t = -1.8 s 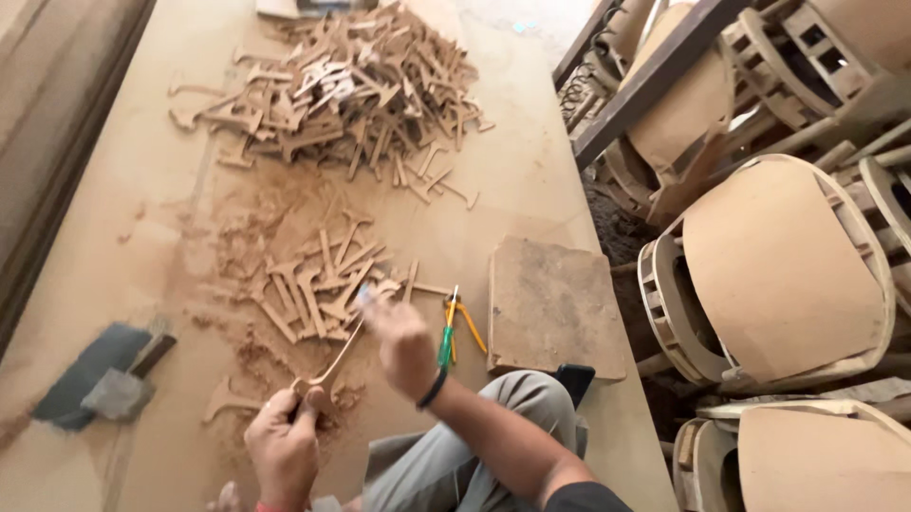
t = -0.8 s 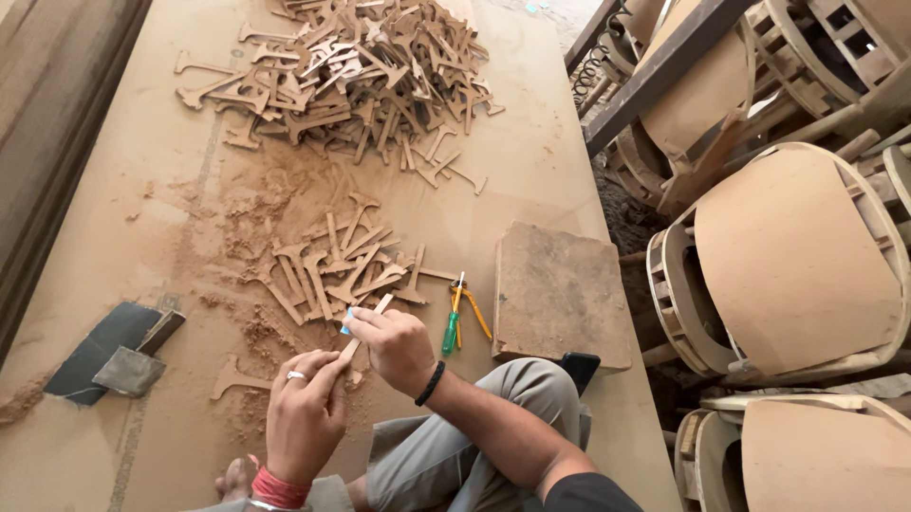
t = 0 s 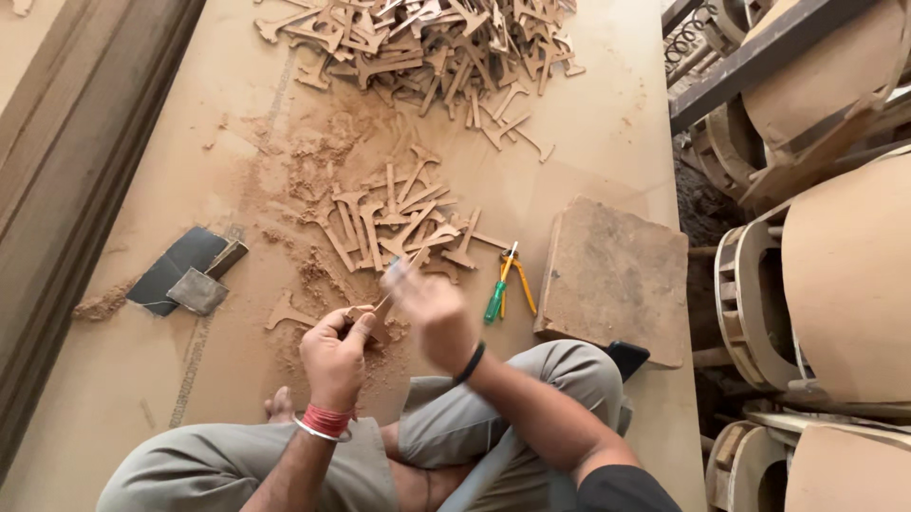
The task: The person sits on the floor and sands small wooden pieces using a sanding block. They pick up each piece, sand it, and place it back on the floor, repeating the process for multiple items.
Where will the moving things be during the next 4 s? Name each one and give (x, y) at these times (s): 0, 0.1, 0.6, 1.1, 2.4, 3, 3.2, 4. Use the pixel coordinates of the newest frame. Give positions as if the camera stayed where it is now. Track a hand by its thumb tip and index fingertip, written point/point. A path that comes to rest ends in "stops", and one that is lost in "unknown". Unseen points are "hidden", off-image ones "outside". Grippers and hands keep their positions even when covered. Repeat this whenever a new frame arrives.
small blue sandpaper piece: (394, 269) (375, 288) (411, 243) (412, 257) (373, 278) (350, 314) (373, 288) hidden
T-shaped wooden piece: (387, 296) (395, 286) (387, 305) (398, 316) (319, 312) (309, 313) (314, 308) (334, 295)
left hand: (368, 315)/(372, 310) (360, 316)/(368, 312) (353, 326)/(366, 326) (369, 331)/(380, 330) (339, 306)/(354, 301) (334, 308)/(349, 301) (335, 307)/(351, 302) (354, 306)/(353, 304)
right hand: (413, 297)/(391, 270) (408, 302)/(383, 280) (426, 282)/(404, 261) (411, 280)/(407, 267) (381, 326)/(363, 299) (376, 329)/(354, 308) (383, 327)/(363, 300) (394, 316)/(373, 288)

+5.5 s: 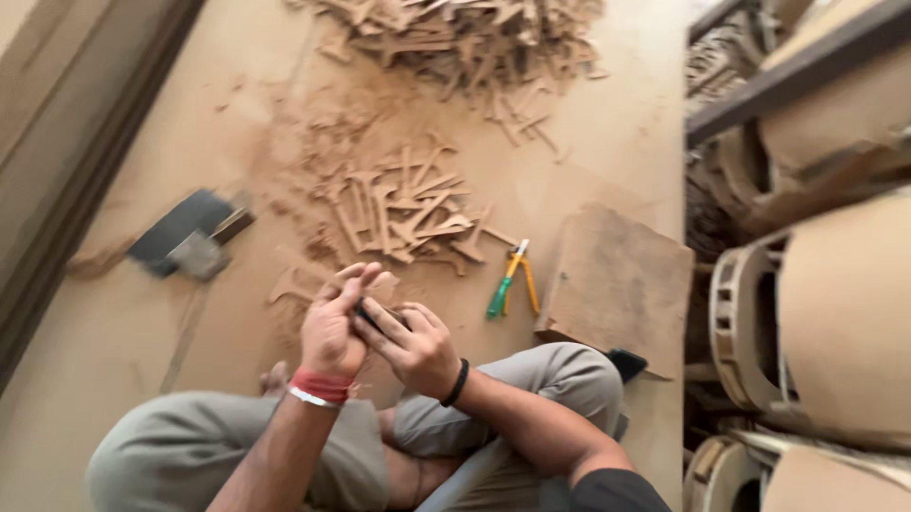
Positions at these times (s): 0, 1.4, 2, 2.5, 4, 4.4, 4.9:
small blue sandpaper piece: (362, 309) (422, 241) (366, 310) (399, 268) (486, 211) (375, 289) (397, 265)
T-shaped wooden piece: (335, 284) (353, 277) (341, 280) (342, 280) (413, 295) (406, 270) (394, 285)
left hand: (351, 281)/(359, 270) (372, 281)/(380, 275) (361, 279)/(368, 269) (360, 282)/(372, 280) (396, 333)/(405, 301) (375, 304)/(370, 299) (380, 300)/(376, 303)
right hand: (386, 323)/(361, 301) (434, 276)/(413, 243) (395, 318)/(366, 297) (413, 303)/(395, 279) (493, 233)/(483, 198) (405, 307)/(378, 284) (431, 288)/(404, 265)

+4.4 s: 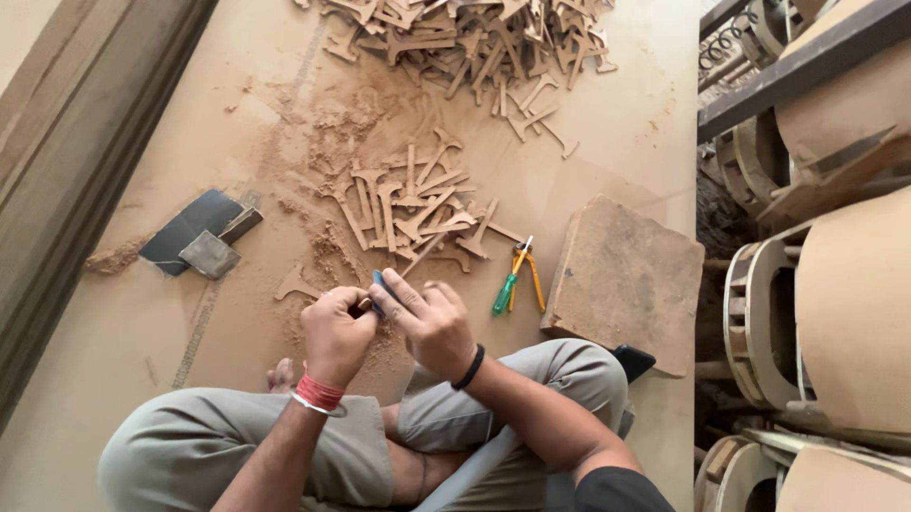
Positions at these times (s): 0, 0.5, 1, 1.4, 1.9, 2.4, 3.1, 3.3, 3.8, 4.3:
small blue sandpaper piece: (379, 286) (401, 262) (451, 247) (463, 241) (448, 247) (447, 246) (409, 244) (368, 300) (398, 268) (411, 255)
T-shaped wooden piece: (410, 267) (399, 282) hidden hidden hidden hidden hidden hidden hidden hidden
T-shaped wooden piece: (387, 213) (387, 213) (387, 213) (387, 213) hidden hidden (322, 229) (342, 293) (390, 283) (398, 279)
left hand: (380, 300)/(375, 296) (385, 297)/(381, 300) (219, 178)/(212, 174) (326, 207)/(315, 203) (386, 180)/(379, 163) (395, 194)/(401, 164) (338, 242)/(319, 206) (318, 260)/(322, 252) (386, 294)/(385, 282) (387, 294)/(385, 290)
right hand: (409, 304)/(382, 281) (435, 285)/(408, 262) (465, 256)/(448, 239) (481, 255)/(460, 227) (472, 266)/(451, 241) (464, 261)/(445, 237) (424, 265)/(411, 230) (368, 322)/(369, 283) (414, 292)/(392, 263) (435, 277)/(414, 242)

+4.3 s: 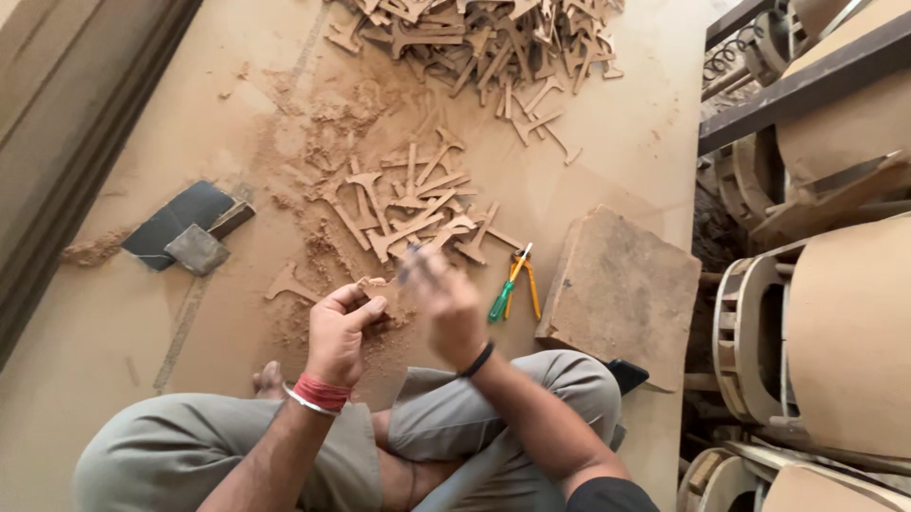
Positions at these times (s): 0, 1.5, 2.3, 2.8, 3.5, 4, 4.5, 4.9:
small blue sandpaper piece: (408, 260) (415, 248) (454, 219) (475, 209) (448, 222) (408, 260) (449, 229) (443, 231)
T-shaped wooden piece: (393, 282) (393, 288) (402, 272) (407, 265) (406, 279) (430, 267) (409, 281) (406, 283)
left hand: (381, 298)/(380, 293) (374, 305)/(373, 296) (364, 302)/(368, 292) (369, 297)/(370, 284) (372, 306)/(374, 295) (376, 309)/(371, 272) (382, 304)/(381, 300) (382, 302)/(374, 301)
right hand: (432, 283)/(413, 247) (433, 277)/(415, 244) (450, 262)/(440, 234) (482, 245)/(473, 216) (448, 267)/(432, 232) (426, 281)/(410, 256) (447, 270)/(431, 240) (442, 278)/(427, 242)

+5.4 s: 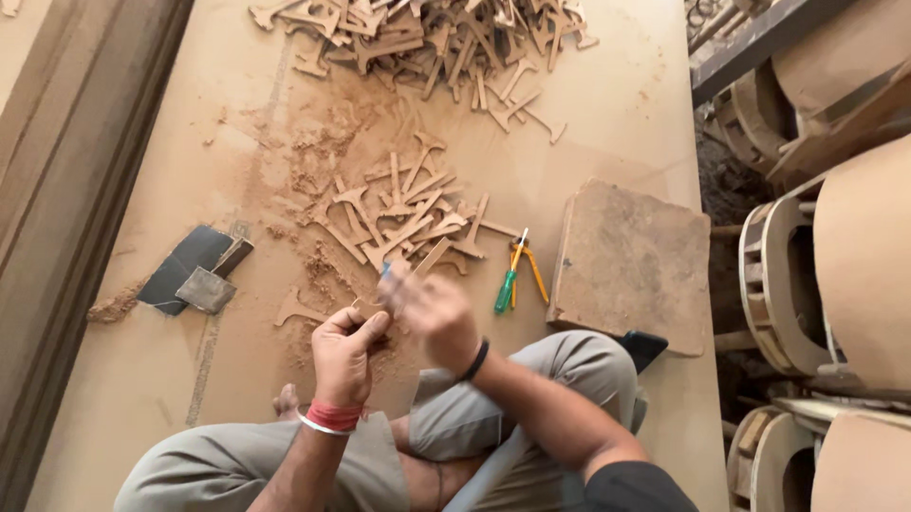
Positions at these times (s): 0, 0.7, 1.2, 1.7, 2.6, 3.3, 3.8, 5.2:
small blue sandpaper piece: (387, 270) (382, 275) (432, 213) (410, 248) (408, 249) (393, 279) (382, 286) (375, 317)
T-shaped wooden piece: (404, 282) (399, 281) (400, 285) (402, 289) (395, 294) (348, 294) (343, 298) (339, 297)
left hand: (378, 313)/(371, 325) (367, 310)/(369, 318) (371, 312)/(376, 317) (373, 309)/(378, 315) (381, 316)/(380, 317) (373, 297)/(385, 293) (365, 297)/(375, 292) (366, 299)/(373, 284)
right hand: (417, 289)/(394, 262) (417, 288)/(391, 272) (434, 266)/(420, 245) (434, 274)/(404, 259) (430, 283)/(406, 263) (422, 302)/(395, 282) (405, 318)/(381, 301) (400, 327)/(377, 308)

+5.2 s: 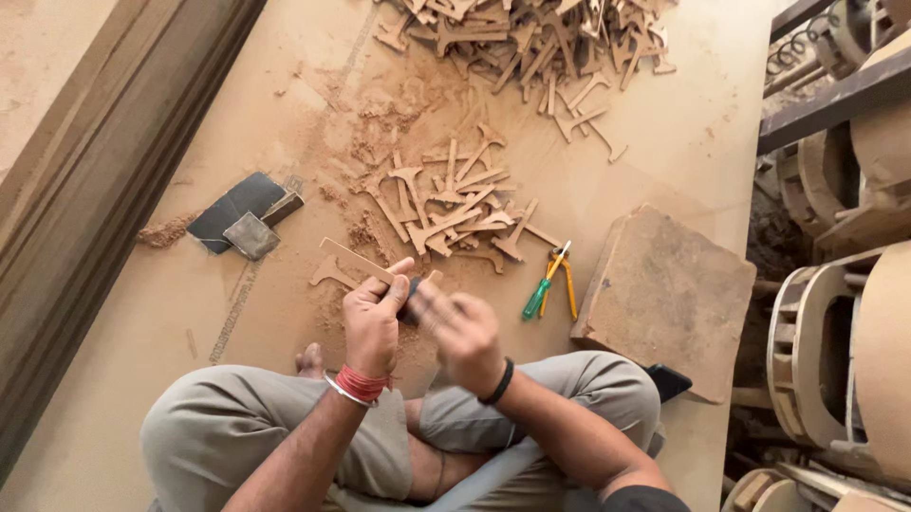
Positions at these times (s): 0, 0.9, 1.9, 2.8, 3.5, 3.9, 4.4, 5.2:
small blue sandpaper piece: (411, 297) (441, 252) (448, 258) (409, 312) (446, 253) (461, 249) (440, 259) (424, 272)
T-shaped wooden piece: (376, 270) (389, 282) (402, 295) (371, 278) (373, 283) (377, 288) (395, 293) (370, 275)
left hand: (402, 278)/(411, 265) (398, 281)/(411, 280) (408, 296)/(415, 285) (396, 281)/(404, 266) (402, 285)/(405, 282) (405, 289)/(410, 282) (415, 291)/(422, 283) (400, 279)/(404, 269)
right hand: (433, 312)/(416, 289) (453, 286)/(443, 264) (457, 305)/(443, 282) (434, 318)/(417, 298) (466, 284)/(451, 256) (477, 280)/(460, 251) (455, 286)/(439, 261) (442, 307)/(424, 281)

